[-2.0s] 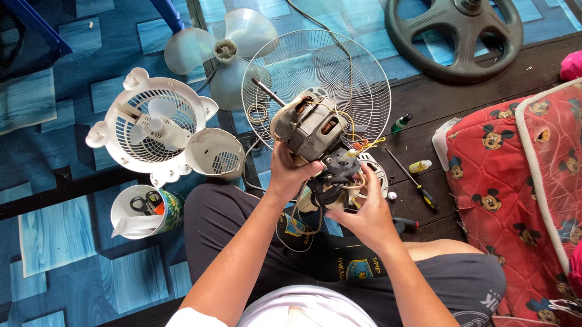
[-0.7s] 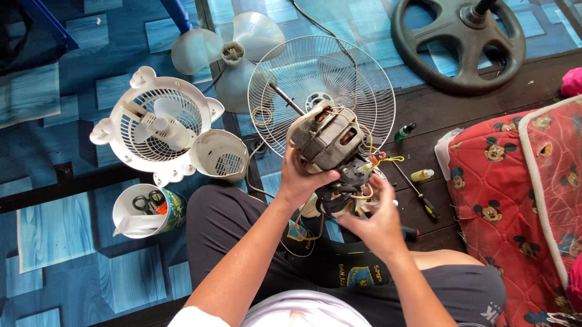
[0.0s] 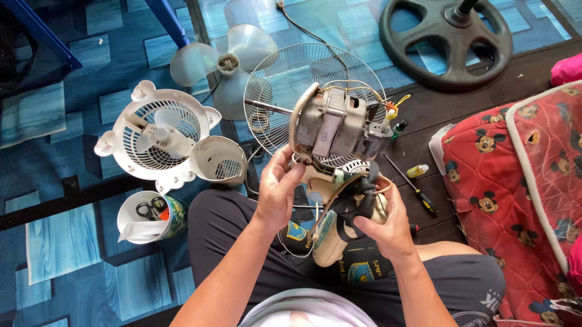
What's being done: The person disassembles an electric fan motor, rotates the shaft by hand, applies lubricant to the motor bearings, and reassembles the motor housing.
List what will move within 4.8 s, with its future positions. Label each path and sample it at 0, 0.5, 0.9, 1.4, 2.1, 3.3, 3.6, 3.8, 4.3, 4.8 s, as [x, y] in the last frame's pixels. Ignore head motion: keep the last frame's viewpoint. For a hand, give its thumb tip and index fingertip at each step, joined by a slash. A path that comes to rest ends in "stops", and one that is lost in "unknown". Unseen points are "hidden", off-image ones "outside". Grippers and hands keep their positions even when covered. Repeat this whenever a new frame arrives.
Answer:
fan motor assembly with cream plastic neck: [335, 159] [339, 178] [334, 183] [331, 183] [324, 198] [330, 199] [332, 198] [330, 199] [336, 192] [327, 196]
left hand: [300, 166]/[302, 142] [313, 189]/[315, 166] [311, 192]/[312, 171] [307, 194]/[307, 175] [237, 156]/[242, 143] [250, 144]/[252, 153] [252, 147]/[254, 150] [245, 145]/[255, 144] [331, 204]/[325, 184] [320, 185]/[320, 177]
right hand: [355, 220]/[368, 176] [362, 240]/[377, 191] [337, 247]/[354, 181] [357, 252]/[362, 203] [357, 266]/[362, 212] [359, 270]/[364, 215] [361, 269]/[367, 214] [360, 269]/[364, 213] [364, 261]/[368, 204] [400, 93]/[388, 83]

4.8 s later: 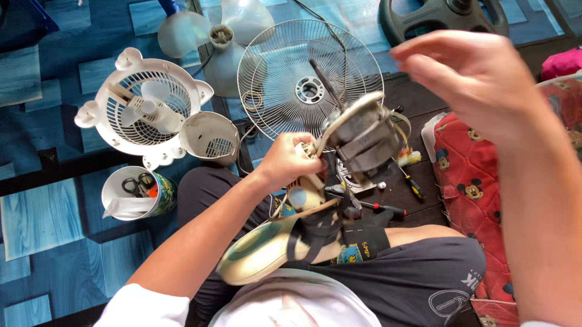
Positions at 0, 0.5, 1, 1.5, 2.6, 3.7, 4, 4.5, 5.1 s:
fan motor assembly with cream plastic neck: [327, 177] [325, 201] [326, 198] [327, 201] [325, 167] stops
left hand: [321, 166]/[322, 157] [316, 194]/[314, 188] [316, 194]/[313, 189] [318, 203]/[315, 197] [326, 176]/[318, 165] [323, 178]/[316, 171] stops
right hand: [416, 67]/[403, 58] [321, 103]/[314, 109] [318, 94]/[307, 100] [311, 117]/[323, 118] [332, 109]/[317, 103] [327, 119]/[340, 101] [323, 115]/[328, 105] [321, 121]/[322, 94] [324, 114]/[329, 104]

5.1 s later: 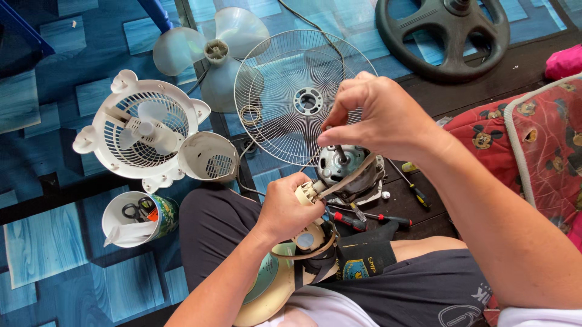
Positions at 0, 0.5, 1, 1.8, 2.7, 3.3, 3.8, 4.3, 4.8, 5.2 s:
right hand: [321, 142]/[326, 131] [316, 150]/[323, 122] [318, 150]/[334, 126] [323, 158]/[317, 135] [345, 158]/[344, 143] [339, 157]/[366, 144] [350, 161]/[340, 137] [332, 150]/[331, 136] [322, 154]/[341, 128] [325, 157]/[331, 124]

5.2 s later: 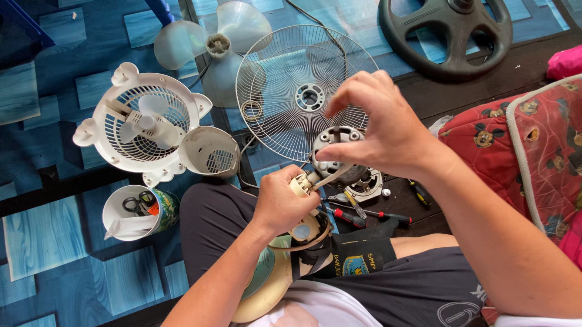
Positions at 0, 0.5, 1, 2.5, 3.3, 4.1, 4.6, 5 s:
fan motor assembly with cream plastic neck: [315, 191] [315, 187] [317, 186] [313, 188] [313, 189] [312, 189] [308, 191] [323, 175]
left hand: [315, 194]/[309, 186] [314, 191]/[307, 186] [317, 190]/[317, 185] [315, 192]/[312, 187] [315, 194]/[312, 190] [313, 194]/[310, 190] [310, 195]/[305, 191] [327, 164]/[324, 162]
right hand: [326, 153]/[333, 119] [324, 137]/[316, 126] [316, 120]/[297, 112] [306, 136]/[311, 124] [304, 140]/[326, 120] [309, 147]/[308, 123] [307, 140]/[294, 132] [302, 115]/[300, 78]

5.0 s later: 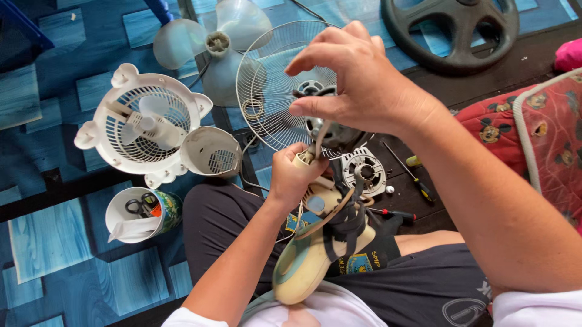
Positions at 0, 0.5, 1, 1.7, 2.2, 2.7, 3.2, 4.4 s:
fan motor assembly with cream plastic neck: [323, 173] [325, 182] stops
left hand: [326, 161]/[323, 160] [325, 176]/[323, 171] [327, 180]/[323, 178] [323, 183]/[319, 177] [326, 183]/[328, 178] stops
right hand: [298, 113]/[295, 76] [296, 130]/[295, 124] [293, 137]/[298, 126] [274, 142]/[286, 121] [284, 147]/[282, 130] [291, 137]/[282, 129] [287, 137]/[278, 131] [287, 145]/[300, 125]

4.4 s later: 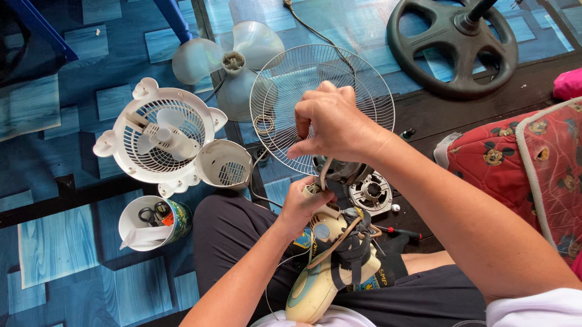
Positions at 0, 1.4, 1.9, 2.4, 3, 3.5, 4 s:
right hand: [297, 159]/[310, 140] [294, 160]/[287, 140] [298, 155]/[289, 148] [298, 145]/[289, 144] [303, 151]/[295, 148] [296, 155]/[295, 149] [300, 157]/[308, 145]

